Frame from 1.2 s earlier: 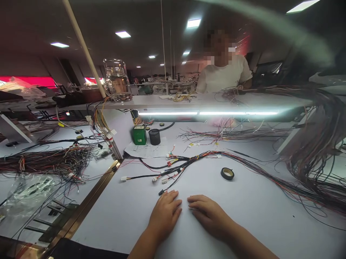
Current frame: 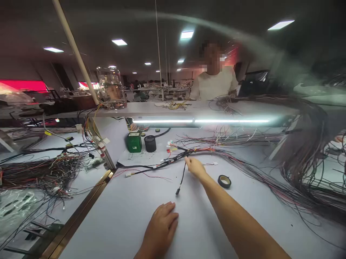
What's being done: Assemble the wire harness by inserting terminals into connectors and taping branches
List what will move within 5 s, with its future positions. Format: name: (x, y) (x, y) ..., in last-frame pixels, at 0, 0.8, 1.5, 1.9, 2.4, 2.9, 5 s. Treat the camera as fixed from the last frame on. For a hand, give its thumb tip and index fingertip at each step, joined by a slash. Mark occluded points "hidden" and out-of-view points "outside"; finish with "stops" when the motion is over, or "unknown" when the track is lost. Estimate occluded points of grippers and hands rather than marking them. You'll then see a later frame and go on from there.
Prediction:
branched wire harness with connectors: (201, 150) (200, 154) (196, 143) (197, 192) (197, 192) (193, 197) (192, 215)
left hand: (174, 221)/(179, 216) (174, 223)/(179, 218) (174, 217)/(177, 215) (175, 226)/(182, 222) (176, 236)/(181, 230) (159, 226)/(161, 214) unknown
right hand: (184, 158)/(185, 166) (181, 176)/(180, 180) (176, 154)/(177, 150) (184, 223)/(177, 223) (184, 229)/(179, 231) (194, 199)/(182, 198) (183, 230)/(174, 219)

